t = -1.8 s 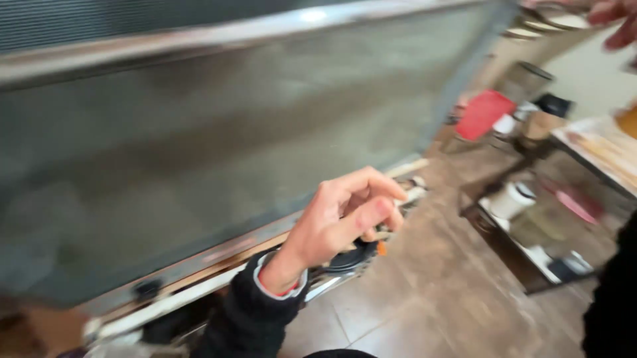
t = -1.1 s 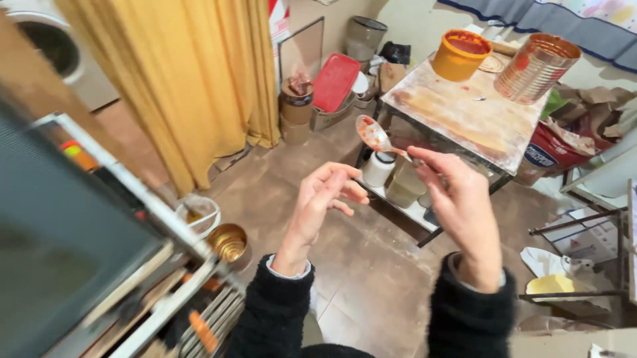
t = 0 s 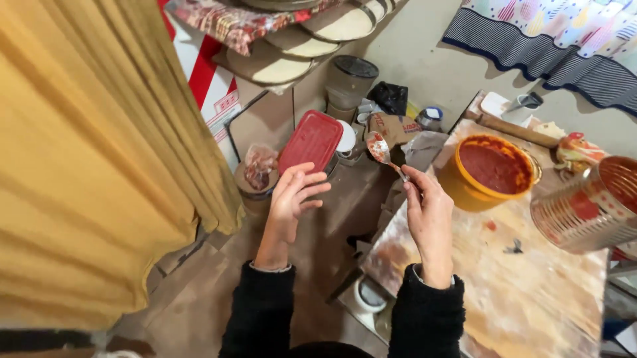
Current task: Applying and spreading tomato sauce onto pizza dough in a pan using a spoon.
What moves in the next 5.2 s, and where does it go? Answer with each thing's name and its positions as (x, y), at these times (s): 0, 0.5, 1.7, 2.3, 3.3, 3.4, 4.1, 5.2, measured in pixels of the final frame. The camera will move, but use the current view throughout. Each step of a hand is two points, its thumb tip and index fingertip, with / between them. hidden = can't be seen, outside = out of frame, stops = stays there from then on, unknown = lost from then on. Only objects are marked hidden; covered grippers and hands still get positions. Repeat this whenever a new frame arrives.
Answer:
metal spoon: (389, 161) (388, 75) (460, 73) (512, 178) (521, 173) (529, 151) (503, 112) (541, 97)
round metal pizza pan with dough: (340, 19) (340, 19) (361, 22) (485, 77) (499, 85) (500, 91) (495, 90) (506, 81)
left hand: (297, 172)/(311, 167) (313, 65)/(319, 68) (371, 59)/(372, 60) (433, 113)/(440, 121) (447, 106)/(459, 113) (446, 111)/(458, 119) (438, 106)/(454, 118) (449, 101)/(467, 115)
right hand: (407, 183)/(407, 168) (396, 89)/(400, 79) (464, 83)/(471, 79) (507, 193)/(516, 184) (516, 182)/(527, 179) (524, 161)/(534, 158) (515, 127)/(516, 116) (542, 113)/(547, 103)

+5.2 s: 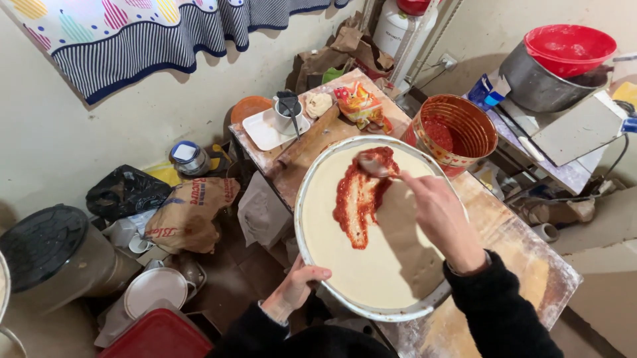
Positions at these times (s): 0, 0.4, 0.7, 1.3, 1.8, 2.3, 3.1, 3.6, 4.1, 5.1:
metal spoon: (386, 172) (363, 209) (391, 165) (405, 184) (444, 227) (423, 258) (430, 187) (407, 158) (427, 173) (377, 234)
round metal pizza pan with dough: (380, 227) (384, 219) (387, 227) (386, 221) (308, 202) (307, 198) (344, 222) (343, 234) (344, 223) (333, 205)
left hand: (324, 274)/(333, 239) (318, 249)/(331, 226) (320, 242)/(338, 230) (296, 201)/(325, 196) (230, 218)/(256, 195) (225, 221)/(245, 197) (253, 218)/(280, 201) (242, 226)/(276, 210) (240, 224)/(275, 203) (237, 231)/(267, 201)
right hand: (420, 196)/(401, 176) (401, 213)/(381, 202) (421, 185)/(407, 166) (442, 210)/(421, 189) (474, 242)/(459, 229) (440, 262)/(427, 259) (479, 208)/(453, 193) (450, 163)/(429, 150) (472, 177)/(443, 169) (422, 250)/(400, 230)

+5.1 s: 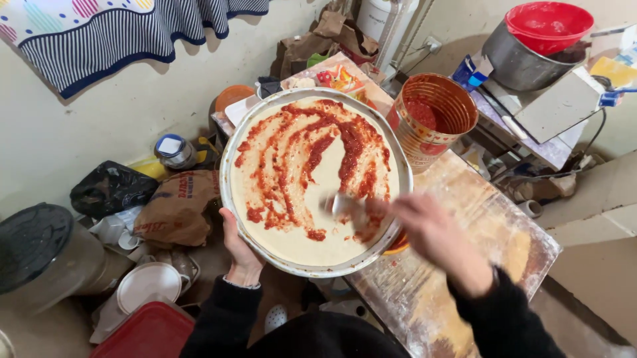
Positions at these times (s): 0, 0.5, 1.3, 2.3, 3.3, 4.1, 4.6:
metal spoon: (358, 206) (367, 231) (337, 214) (307, 174) (320, 213) (373, 255) (372, 225)
round metal pizza pan with dough: (316, 182) (317, 183) (321, 186) (342, 188) (348, 193) (330, 181) (333, 192)
left hand: (220, 210)/(250, 181) (221, 211)/(252, 183) (223, 205)/(257, 179) (242, 197)/(274, 181) (256, 195)/(283, 182) (247, 205)/(270, 183) (245, 215)/(268, 190)
right hand: (402, 219)/(380, 201) (410, 219)/(382, 213) (392, 208)/(357, 197) (357, 187)/(321, 170) (375, 213)/(334, 200) (402, 280)/(395, 259) (411, 253)/(395, 229)

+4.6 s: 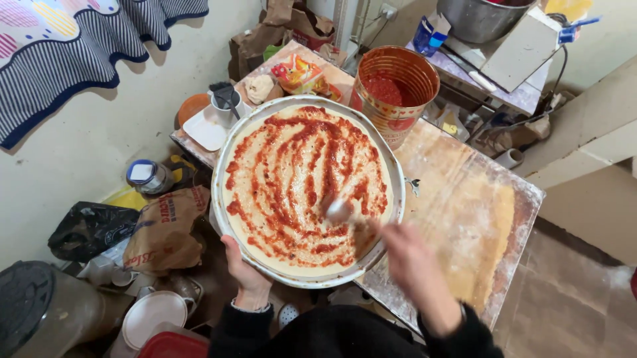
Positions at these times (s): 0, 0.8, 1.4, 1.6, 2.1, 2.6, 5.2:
metal spoon: (353, 217) (386, 157) (342, 225) (318, 221) (446, 264) outside hidden
round metal pizza pan with dough: (308, 191) (320, 194) (317, 192) (335, 197) (435, 230) outside hidden
left hand: (220, 237)/(242, 203) (233, 237)/(260, 203) (232, 239)/(257, 205) (246, 232)/(272, 203) (340, 213)/(373, 205) (565, 318)/(595, 335) unknown
right hand: (397, 236)/(377, 215) (405, 190)/(396, 170) (387, 242)/(368, 223) (366, 231)/(338, 214) (503, 303)/(478, 267) outside unknown

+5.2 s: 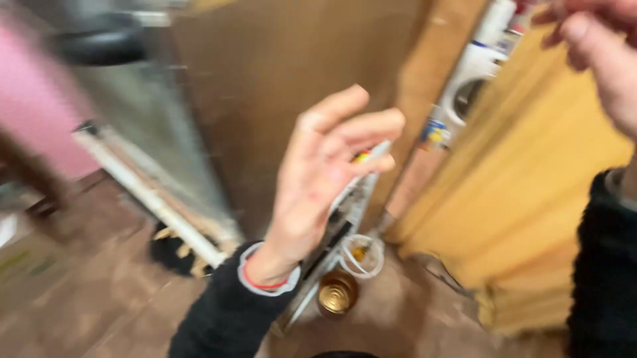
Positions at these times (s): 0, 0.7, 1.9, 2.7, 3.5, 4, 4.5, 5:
left hand: (341, 166)/(349, 100) outside outside outside outside outside unknown
right hand: (600, 56)/(585, 33) outside outside unknown

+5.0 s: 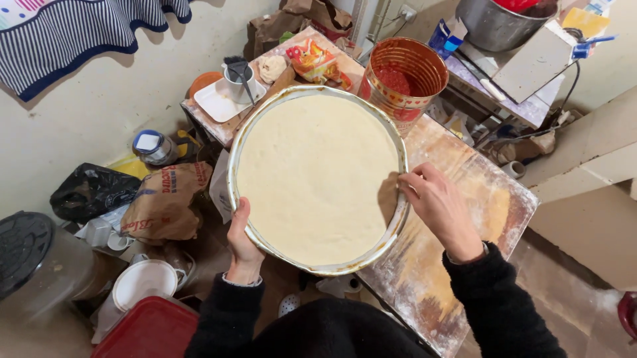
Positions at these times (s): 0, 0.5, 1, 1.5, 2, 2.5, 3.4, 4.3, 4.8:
metal spoon: hidden hidden hidden (402, 197) (382, 176) (368, 167) (323, 156) (321, 192) (334, 141)
round dented pizza pan with dough, stained rim: (317, 179) (320, 182) (324, 179) (283, 174) (232, 168) (243, 167) (326, 190) (343, 188) (357, 192)
left hand: (240, 199)/(259, 178) (244, 200)/(262, 180) (243, 197)/(262, 177) (199, 210)/(217, 184) (143, 224)/(163, 189) (160, 215)/(177, 187) (239, 188)/(263, 172) (247, 176)/(277, 162) (261, 167)/(291, 158)
right hand: (402, 188)/(405, 181) (403, 187)/(408, 186) (418, 181)/(408, 169) (414, 185)/(416, 163) (403, 191)/(398, 181) (381, 174)/(375, 164) (359, 164)/(345, 151) (356, 186)/(335, 175) (366, 153)/(351, 141)

